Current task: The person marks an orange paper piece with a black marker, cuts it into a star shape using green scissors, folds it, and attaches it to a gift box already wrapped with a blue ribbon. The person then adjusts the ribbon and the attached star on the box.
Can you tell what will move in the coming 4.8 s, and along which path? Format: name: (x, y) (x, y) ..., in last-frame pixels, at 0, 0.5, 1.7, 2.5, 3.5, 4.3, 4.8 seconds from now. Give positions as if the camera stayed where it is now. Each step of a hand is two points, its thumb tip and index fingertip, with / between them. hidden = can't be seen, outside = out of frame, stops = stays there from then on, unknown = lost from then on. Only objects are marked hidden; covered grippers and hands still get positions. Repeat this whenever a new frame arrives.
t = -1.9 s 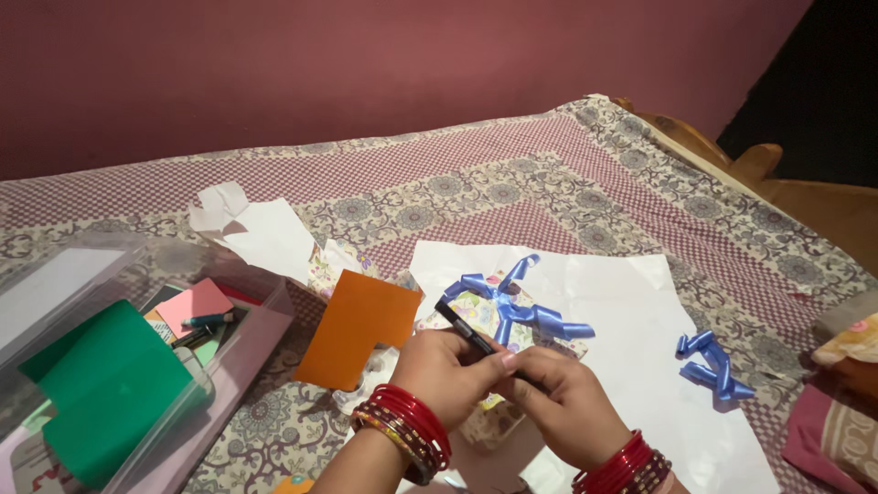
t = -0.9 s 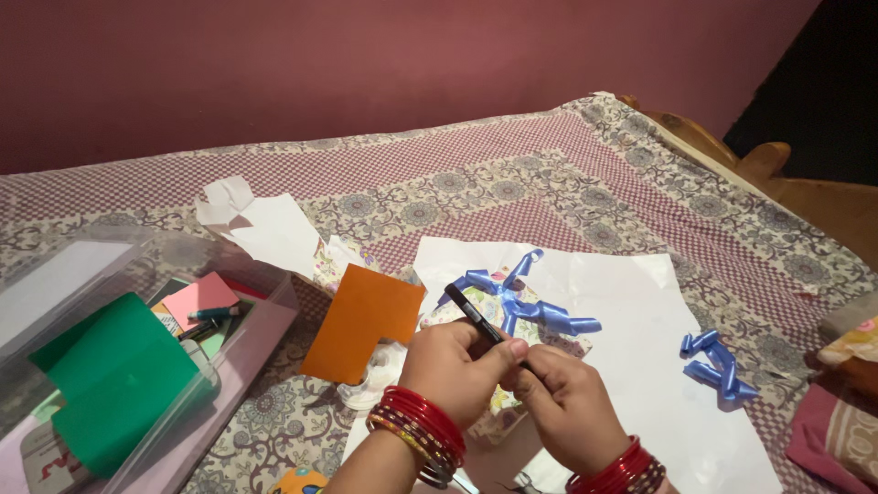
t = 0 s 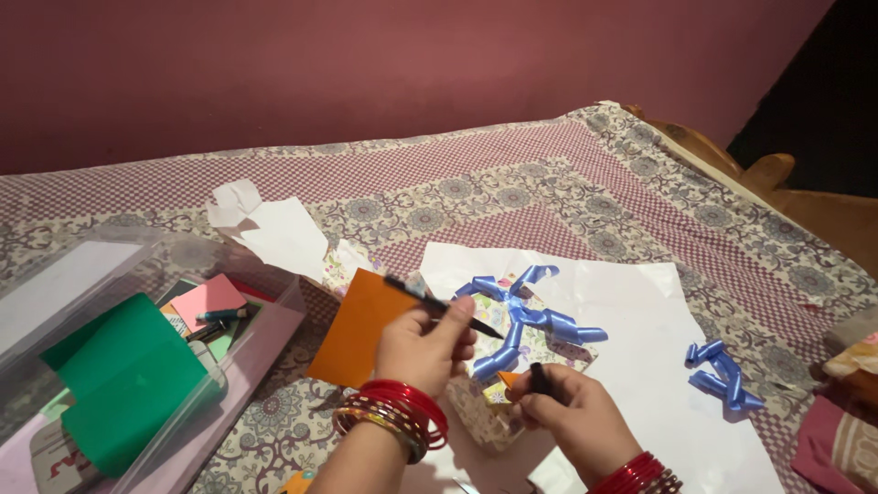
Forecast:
black marker: (442, 307) (471, 367) (472, 373) (460, 367) (472, 372) stops
small folded orange paper piece: (509, 380) (516, 393) (516, 389) (516, 396) (517, 389) (519, 402) (520, 402)
left hand: (468, 298)/(469, 321) (508, 378)/(497, 367) (516, 392)/(504, 390) (501, 374)/(495, 374) (513, 391)/(510, 390) (512, 389)/(502, 388) (509, 389)/(500, 386)

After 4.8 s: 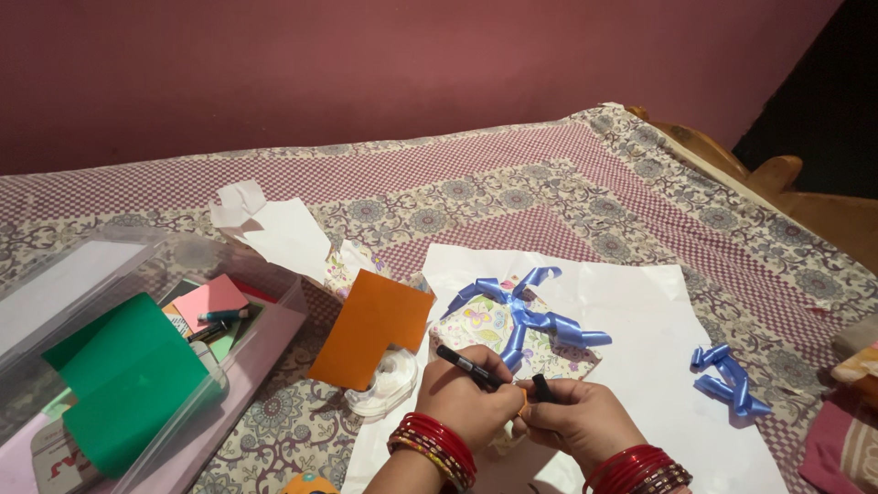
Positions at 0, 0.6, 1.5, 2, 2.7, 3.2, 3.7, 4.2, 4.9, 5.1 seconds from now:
black marker: (476, 372) (475, 370) (474, 369) (473, 370) (474, 354) (471, 347) (496, 364) (508, 364) (511, 360) (446, 353)
black marker cap: (542, 387) (541, 387) (542, 386) (543, 387) (539, 389) (538, 391) (545, 399) (547, 396) (544, 392) (468, 414)
left hand: (514, 392)/(504, 388) (513, 384)/(505, 385) (511, 381)/(501, 381) (505, 380)/(494, 379) (514, 358)/(502, 364) (511, 348)/(498, 361) (538, 376)/(525, 388) (508, 337)/(510, 355) (518, 339)/(518, 357) (450, 309)/(435, 345)

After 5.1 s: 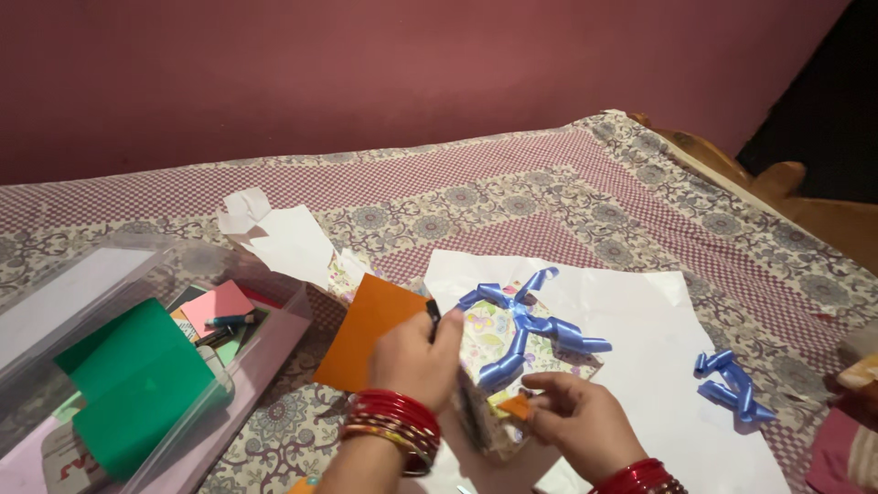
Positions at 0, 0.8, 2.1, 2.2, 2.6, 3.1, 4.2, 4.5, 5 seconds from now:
small folded orange paper piece: (516, 406) (526, 388) (515, 381) (518, 379) (498, 361) (467, 332) (487, 354) (486, 357) (491, 362)
green-handled scissors: hidden hidden hidden hidden hidden (569, 472) (548, 400) (550, 403) (543, 413)
left hand: (455, 316)/(441, 351) (519, 382)/(514, 380) (508, 377)/(504, 377) (507, 372)/(504, 372) (489, 356)/(489, 359) (457, 331)/(458, 333) (479, 350)/(477, 353) (480, 354)/(478, 356) (488, 360)/(483, 355)
right hand: (528, 408)/(526, 388) (540, 394)/(544, 376) unknown

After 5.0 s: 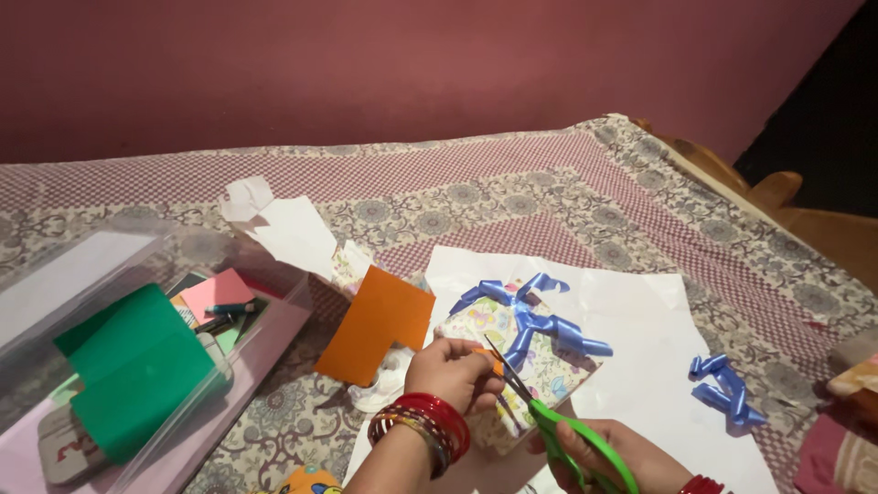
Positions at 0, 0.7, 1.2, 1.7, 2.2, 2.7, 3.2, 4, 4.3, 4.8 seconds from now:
small folded orange paper piece: (490, 361) (496, 374) (493, 380) (496, 380) (499, 383) (495, 378) (495, 377) (494, 376) (495, 377) (501, 378)
green-handled scissors: (540, 413) (537, 416) (533, 420) (531, 415) (525, 413) (523, 413) (520, 411) stops
right hand: (559, 424)/(539, 457) (557, 425)/(536, 465) (559, 428)/(534, 471) (557, 422)/(530, 468) (551, 420)/(526, 466) (542, 420)/(522, 461) (536, 422)/(518, 464) (529, 424)/(516, 465) (531, 416)/(514, 463) (533, 407)/(513, 458)

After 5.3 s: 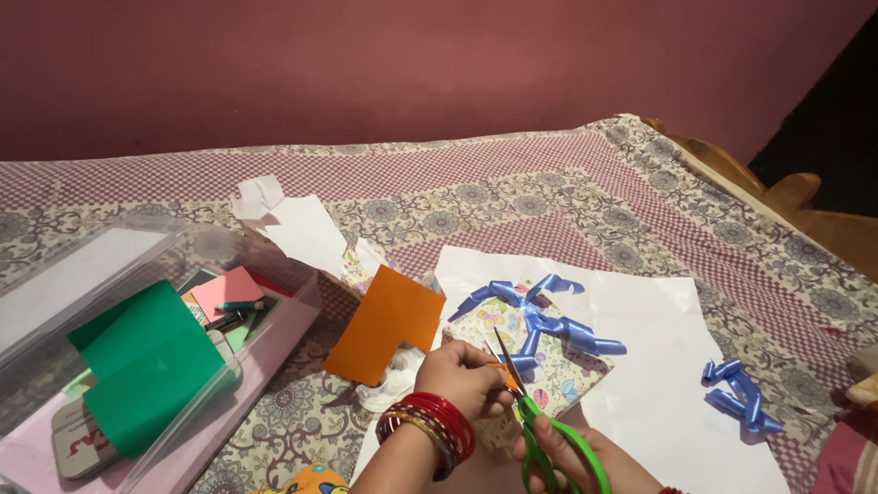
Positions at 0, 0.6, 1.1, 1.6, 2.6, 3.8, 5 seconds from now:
left hand: (499, 371)/(494, 365) (504, 373)/(497, 366) (502, 371)/(497, 365) (502, 373)/(499, 368) (506, 374)/(503, 376) (501, 381)/(493, 378) (495, 383)/(490, 384)
right hand: (540, 411)/(522, 460) (538, 396)/(513, 429) (544, 404)/(526, 459) (549, 404)/(521, 449) (547, 416)/(524, 460) (550, 417)/(531, 468) (558, 425)/(538, 476)

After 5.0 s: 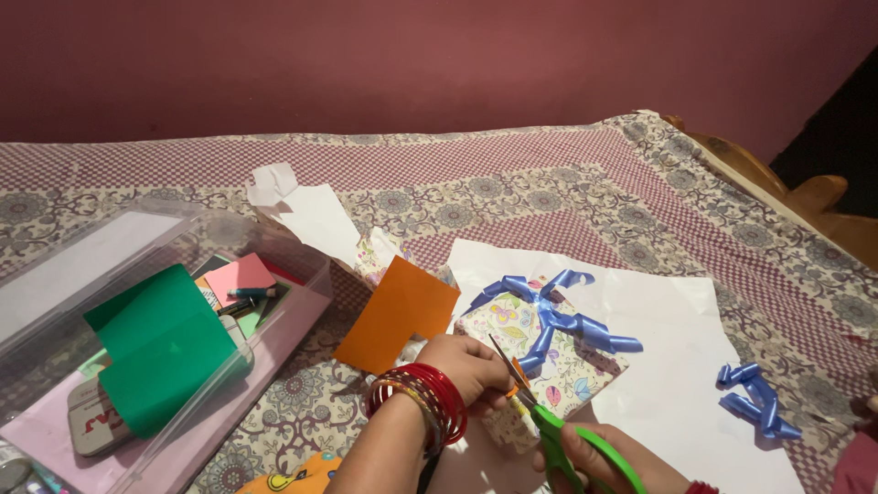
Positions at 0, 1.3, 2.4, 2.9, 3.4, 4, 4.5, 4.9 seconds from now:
left hand: (508, 377)/(503, 379) (506, 377)/(498, 376) (507, 376)/(499, 372) (512, 377)/(503, 370) (517, 376)/(518, 356) (513, 368)/(513, 369) (519, 374)/(513, 377) (518, 374)/(513, 376)
right hand: (571, 422)/(548, 472) (557, 421)/(540, 471) (558, 408)/(536, 468) (562, 409)/(532, 459) (564, 399)/(521, 410) (560, 391)/(528, 440) (560, 399)/(531, 451) (553, 396)/(528, 442)

